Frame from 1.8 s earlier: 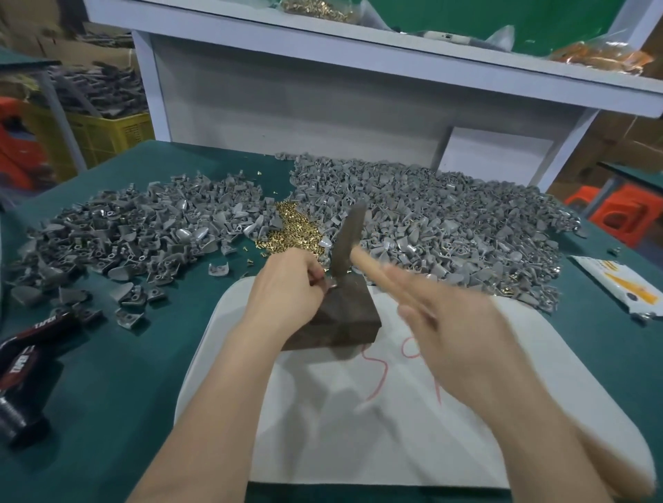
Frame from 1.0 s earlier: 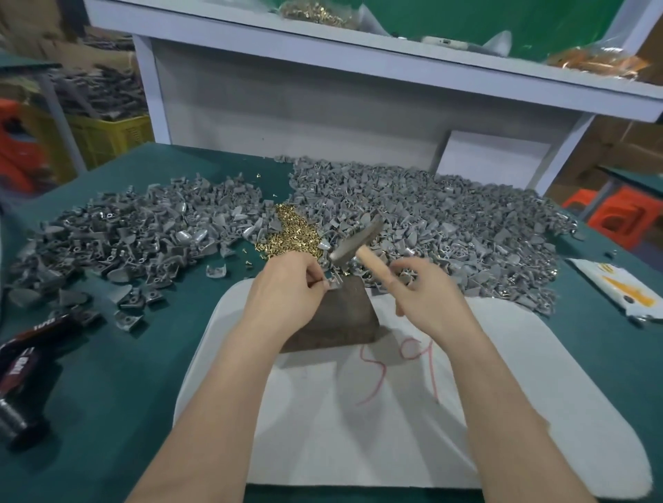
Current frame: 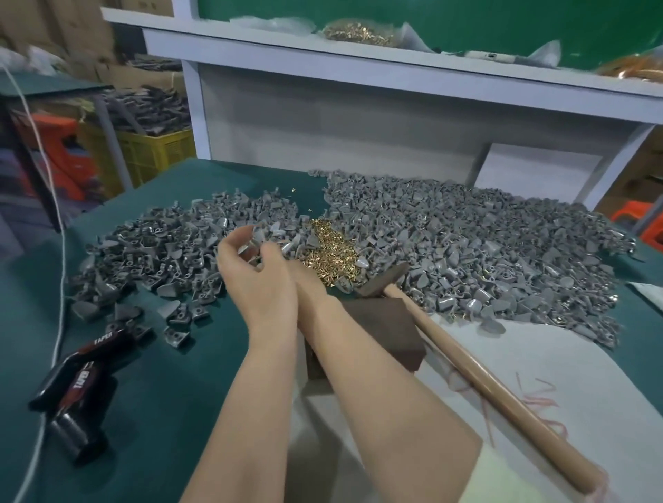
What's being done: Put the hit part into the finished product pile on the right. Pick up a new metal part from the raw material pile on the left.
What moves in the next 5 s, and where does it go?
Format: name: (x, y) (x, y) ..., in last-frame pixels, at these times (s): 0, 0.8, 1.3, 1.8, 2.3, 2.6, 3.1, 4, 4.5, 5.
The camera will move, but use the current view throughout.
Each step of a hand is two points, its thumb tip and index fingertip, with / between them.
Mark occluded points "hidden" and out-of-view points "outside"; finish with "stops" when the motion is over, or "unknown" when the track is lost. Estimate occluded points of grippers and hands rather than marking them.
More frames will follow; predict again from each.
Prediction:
small gray metal part: (257, 240) (266, 233) (256, 236) (257, 238) (259, 238) (262, 240) (343, 252) (385, 309) (368, 289) (383, 309)
left hand: (263, 243)/(251, 224) (263, 241)/(261, 234) (252, 243)/(252, 232) (253, 244)/(251, 233) (254, 246)/(253, 233) (258, 246)/(257, 233) (341, 255)/(346, 246) (381, 300)/(378, 307) (365, 283)/(365, 286) (382, 308)/(383, 314)
right hand: (257, 282)/(258, 279) (293, 285)/(289, 284) (304, 270)/(305, 261) (315, 255)/(300, 260) (313, 264)/(302, 255) (305, 270)/(305, 262) (353, 235)/(348, 240) (417, 288)/(413, 290) (451, 275)/(444, 277) (384, 304)/(383, 305)

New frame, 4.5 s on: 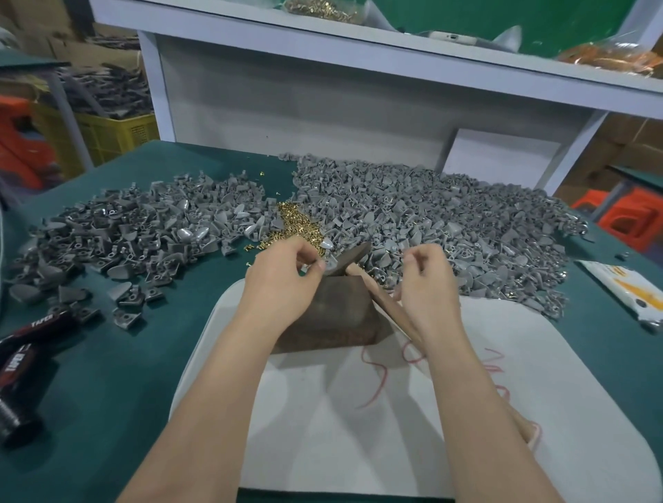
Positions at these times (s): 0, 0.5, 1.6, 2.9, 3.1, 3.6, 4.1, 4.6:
wooden-handled hammer: (412, 334) (412, 334) (412, 334) (412, 334) (412, 334) (426, 280) (435, 281) (429, 312)
small gray metal part: (325, 265) (340, 285) (345, 285) (342, 285) (344, 286) (334, 281) stops
left hand: (322, 259)/(322, 263) (340, 285)/(338, 289) (340, 282)/(337, 287) (340, 283)/(337, 289) (340, 283)/(338, 289) (325, 275)/(325, 279) stops
right hand: (408, 251)/(402, 254) (343, 281)/(340, 282) (362, 271)/(347, 267) (350, 274)/(345, 279) (386, 268)/(394, 290) (410, 278)/(404, 237) (406, 285)/(390, 230) (397, 306)/(366, 263)

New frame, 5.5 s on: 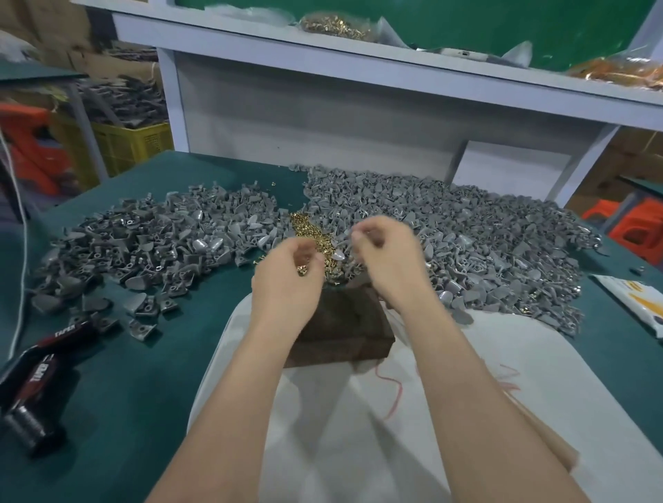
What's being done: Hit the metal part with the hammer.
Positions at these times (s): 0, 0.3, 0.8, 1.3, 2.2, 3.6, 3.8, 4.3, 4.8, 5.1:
small gray metal part: hidden hidden (193, 241) (221, 237) (221, 235) (361, 306) stops
left hand: (316, 248)/(319, 236) (225, 247)/(219, 227) (194, 255)/(189, 240) (230, 242)/(220, 227) (219, 236)/(217, 233) (369, 272)/(375, 273) (363, 273)/(367, 268) (358, 302)/(355, 305) stops
right hand: (353, 233)/(347, 228) (338, 242)/(337, 221) (247, 260)/(236, 247) (255, 228)/(249, 217) (267, 270)/(267, 266) (370, 274)/(368, 270) (374, 278)/(373, 281) (364, 295)/(359, 296) (362, 295)/(358, 299) (362, 294)/(354, 289)

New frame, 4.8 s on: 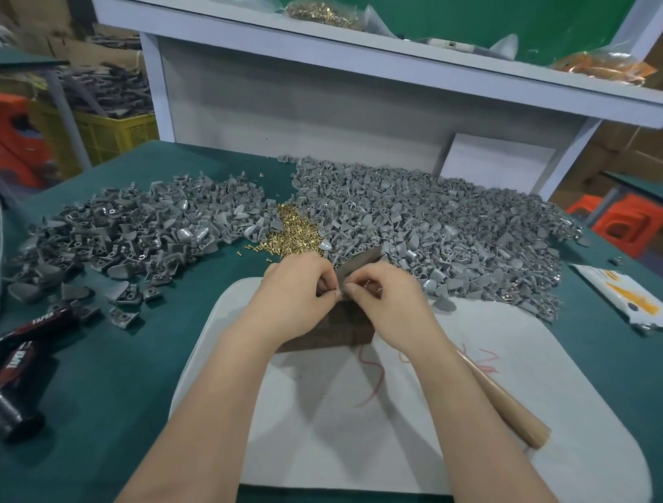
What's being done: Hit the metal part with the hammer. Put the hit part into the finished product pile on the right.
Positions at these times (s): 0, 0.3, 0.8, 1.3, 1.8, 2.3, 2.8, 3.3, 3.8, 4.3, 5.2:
wooden-handled hammer: (454, 353) (454, 353) (454, 353) (454, 353) (454, 353) (454, 353) (454, 353) (420, 304) (436, 311) (431, 281) (420, 324)
left hand: (343, 289)/(339, 292) (341, 288)/(338, 291) (341, 288)/(338, 294) (344, 289)/(339, 292) (341, 286)/(338, 293) (339, 288)/(339, 293) (342, 288)/(337, 292) (329, 284)/(328, 289) (329, 286)/(324, 292) (329, 284)/(324, 292) (328, 276)/(329, 280)
right hand: (347, 283)/(342, 286) (346, 281)/(339, 276) (347, 287)/(340, 284) (348, 286)/(343, 288) (351, 280)/(343, 283) (354, 284)/(345, 287) (350, 284)/(343, 286) (391, 291)/(401, 289) (388, 295)/(361, 255) (396, 280)/(376, 234) (377, 296)/(372, 273)

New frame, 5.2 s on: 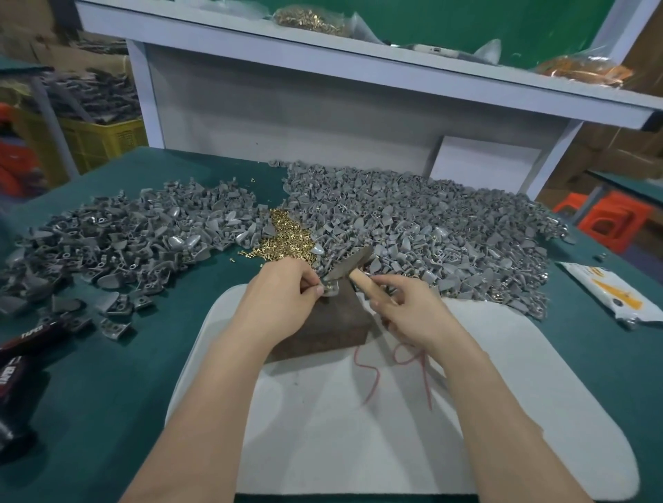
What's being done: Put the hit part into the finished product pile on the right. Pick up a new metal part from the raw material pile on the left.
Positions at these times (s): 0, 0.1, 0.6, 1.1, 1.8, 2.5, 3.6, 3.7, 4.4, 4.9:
small gray metal part: (329, 288) (330, 288) (377, 201) hidden hidden hidden hidden hidden hidden hidden
small gray metal part: hidden hidden hidden (185, 237) (238, 234) (257, 227) (208, 225) (207, 226) (224, 225) (333, 290)
left hand: (321, 281)/(322, 285) (322, 280)/(323, 285) (244, 226)/(245, 210) (193, 249)/(186, 236) (236, 244)/(235, 227) (257, 237)/(259, 218) (211, 223)/(209, 220) (208, 225)/(206, 222) (226, 225)/(226, 221) (327, 283)/(324, 286)
right hand: (370, 299)/(364, 276) (369, 286)/(368, 281) (359, 211)/(373, 184) (257, 262)/(247, 248) (301, 234)/(291, 226) (267, 247)/(257, 240) (277, 255)/(273, 251) (285, 243)/(278, 247) (287, 242)/(285, 247) (352, 267)/(348, 262)

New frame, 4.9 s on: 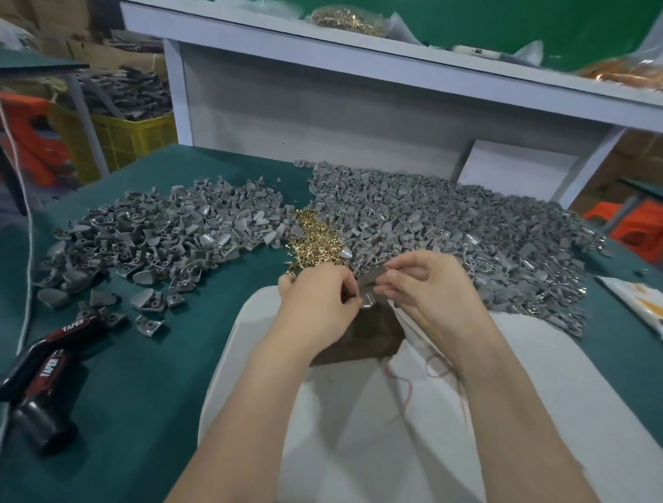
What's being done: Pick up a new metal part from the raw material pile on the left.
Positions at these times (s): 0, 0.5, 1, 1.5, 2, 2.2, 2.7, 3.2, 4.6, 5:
right hand: (386, 274)/(382, 270) (371, 286)/(370, 282) (363, 291)/(358, 292) (364, 284)/(358, 282) (366, 290)/(357, 281) (363, 295)/(352, 289) (362, 289)/(355, 287) (374, 284)/(361, 279) (362, 293)/(359, 295) (359, 292)/(356, 295)

